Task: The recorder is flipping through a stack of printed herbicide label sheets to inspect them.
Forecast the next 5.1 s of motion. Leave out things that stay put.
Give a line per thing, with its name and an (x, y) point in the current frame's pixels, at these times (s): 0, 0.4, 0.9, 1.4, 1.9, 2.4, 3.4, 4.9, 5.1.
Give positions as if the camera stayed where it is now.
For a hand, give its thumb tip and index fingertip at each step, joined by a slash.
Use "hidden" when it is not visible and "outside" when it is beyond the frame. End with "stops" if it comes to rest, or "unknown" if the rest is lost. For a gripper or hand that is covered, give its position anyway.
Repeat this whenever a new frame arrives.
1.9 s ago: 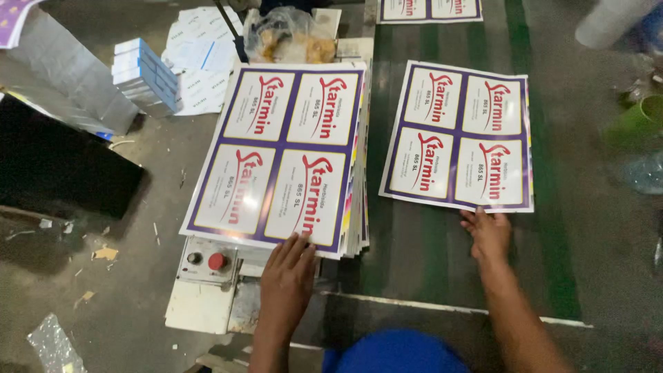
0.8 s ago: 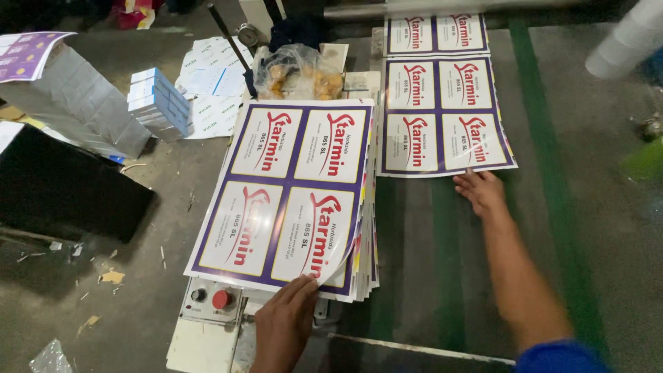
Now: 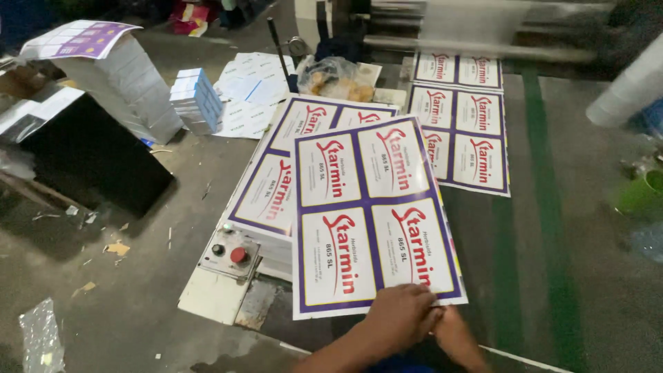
purple Starmin label sheet: (368, 205) (423, 215) (449, 240) (448, 252) (464, 253) (465, 253) (468, 224) (496, 142) (496, 142)
purple Starmin label sheet: (278, 166) (278, 166) (278, 166) (278, 166) (278, 166) (278, 166) (278, 166) (440, 207) (457, 232)
left hand: (434, 308)/(427, 305) (239, 246)/(231, 236) (229, 239)/(214, 243) (222, 250)/(214, 248) (223, 247)/(210, 249) (222, 247)/(210, 250) (322, 256)/(312, 224) (369, 257)/(367, 244) (339, 260)/(340, 229)
right hand: (428, 307)/(426, 293) (482, 313)/(483, 302) (526, 354)/(525, 346) (526, 361)/(525, 353) (520, 360)/(520, 353) (518, 361)/(517, 356) (495, 325)/(492, 323) (479, 315)/(475, 308) (515, 344)/(509, 336)

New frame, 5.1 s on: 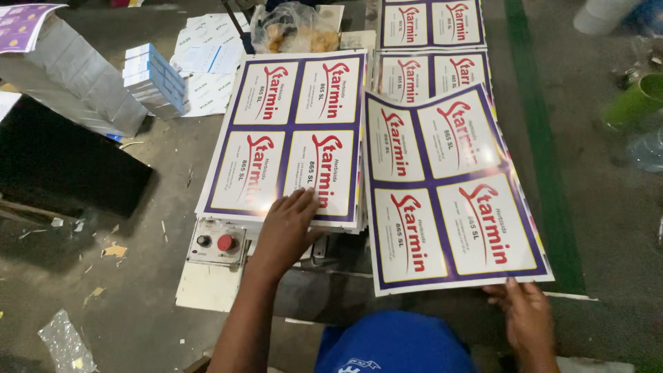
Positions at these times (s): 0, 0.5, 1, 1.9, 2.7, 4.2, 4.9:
purple Starmin label sheet: (433, 184) (450, 211) (445, 207) (437, 186) (443, 82) stops
purple Starmin label sheet: (290, 128) (291, 130) (302, 135) (304, 141) (345, 156) (447, 207) (463, 201)
purple Starmin label sheet: hidden (322, 186) (322, 186) (322, 186) (257, 171) (318, 142) (318, 142)
left hand: (323, 232)/(319, 200) (288, 189)/(286, 188) (329, 218)/(328, 213) (318, 212)/(315, 210) (400, 272)/(406, 241) (204, 237)/(197, 239) (164, 226)/(147, 220)
right hand: (509, 279)/(503, 273) (525, 307)/(519, 297) (514, 300)/(509, 291) (486, 273)/(481, 270) (415, 250)/(406, 244) (528, 311)/(521, 305) (524, 310)/(519, 303)

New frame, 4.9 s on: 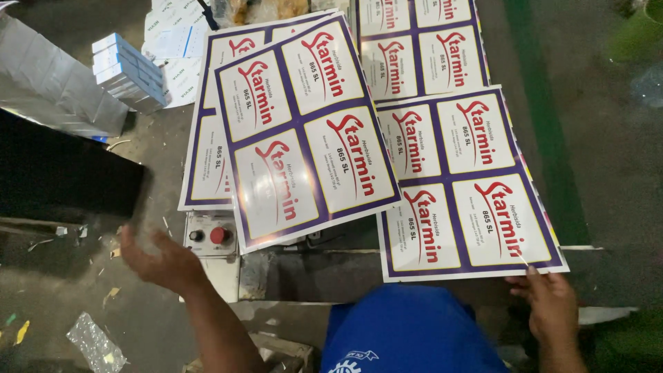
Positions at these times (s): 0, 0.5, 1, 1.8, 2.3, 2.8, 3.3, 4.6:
purple Starmin label sheet: (448, 178) (449, 162) (404, 67) stops
purple Starmin label sheet: (300, 121) (293, 119) (285, 133) (381, 135) (445, 169) (450, 179) (429, 155) outside
purple Starmin label sheet: (207, 145) (207, 145) (207, 145) (207, 145) (207, 145) (264, 106) (270, 131) (410, 163)
left hand: (150, 230)/(131, 226) (317, 213)/(316, 193) (295, 221)/(296, 201) (361, 225)/(352, 204) (314, 214)/(304, 194) (304, 202)/(300, 196) (320, 215)/(316, 207) (315, 225)/(296, 193)
right hand: (531, 268)/(525, 262) (504, 251)/(498, 246) (496, 210)/(490, 211) (464, 223)/(459, 212) (515, 256)/(511, 248) (512, 269)/(510, 259) (475, 241)/(472, 235) (503, 249)/(499, 242)

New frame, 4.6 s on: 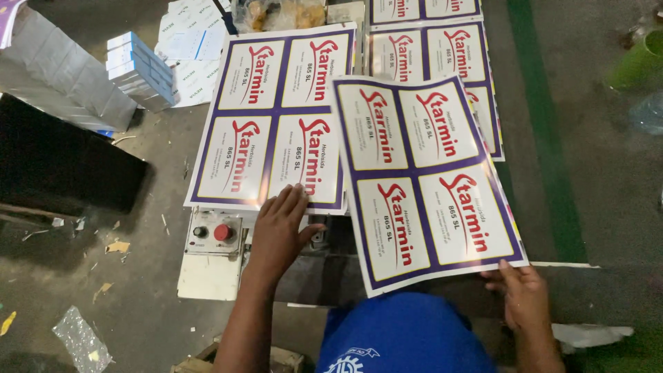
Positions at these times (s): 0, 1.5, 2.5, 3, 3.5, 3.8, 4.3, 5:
purple Starmin label sheet: (414, 173) (438, 27) stops
purple Starmin label sheet: (278, 114) (266, 99) (423, 169) (462, 204) (474, 160) (463, 166) (422, 156) (385, 48)
left hand: (321, 226)/(304, 194) (267, 173)/(267, 169) outside outside outside (328, 111)/(330, 127) (275, 210)/(288, 218) (381, 167)/(374, 120)
right hand: (502, 263)/(498, 255) (507, 251)/(506, 245) (465, 240)/(456, 241) (470, 259)/(464, 254) (514, 259)/(506, 256) (521, 258)/(516, 254) (480, 227)/(476, 223) (388, 197)/(385, 156)

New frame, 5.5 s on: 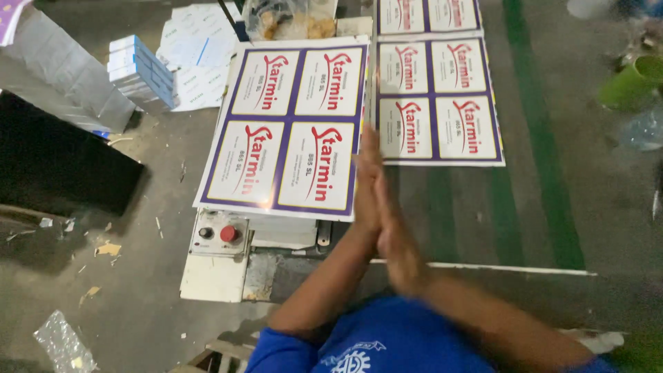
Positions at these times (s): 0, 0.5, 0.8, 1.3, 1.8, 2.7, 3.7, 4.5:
purple Starmin label sheet: (288, 120) (288, 120) (287, 130) (301, 140) (374, 122) (437, 88) outside outside
purple Starmin label sheet: hidden hidden hidden (344, 198) (344, 198) (291, 129) (364, 91) (441, 145)
left hand: (407, 193)/(402, 148) (412, 266)/(400, 209) (311, 234)/(301, 208) (294, 196)/(295, 192) (397, 240)/(393, 207) (290, 228)/(295, 203) (379, 190)/(379, 160) (310, 218)/(305, 193)
right hand: (387, 234)/(379, 166) (509, 138)/(529, 110) (433, 216)/(462, 180) (396, 234)/(402, 199) (446, 201)/(441, 191) (480, 145)/(477, 143) (415, 204)/(406, 194) (479, 224)/(474, 221)

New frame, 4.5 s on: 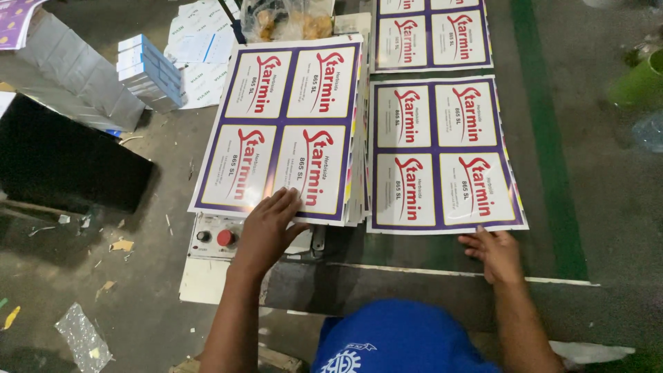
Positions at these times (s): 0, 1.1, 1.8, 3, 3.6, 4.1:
purple Starmin label sheet: (435, 151) (427, 56) (427, 56) (427, 56) (427, 56) hidden
purple Starmin label sheet: (282, 124) (273, 113) (302, 120) (438, 136) (432, 36) (432, 36)
purple Starmin label sheet: hidden (319, 193) hidden (295, 160) (345, 154) (423, 167)
left hand: (303, 224)/(298, 199) (291, 189)/(279, 192) (368, 232)/(370, 213) (280, 259)/(272, 224) (353, 261)/(347, 225) (360, 250)/(348, 214)
right hand: (480, 228)/(476, 224) (428, 213)/(424, 199) (401, 242)/(389, 229) (488, 202)/(485, 197) (432, 266)/(425, 238) (487, 259)/(487, 253)

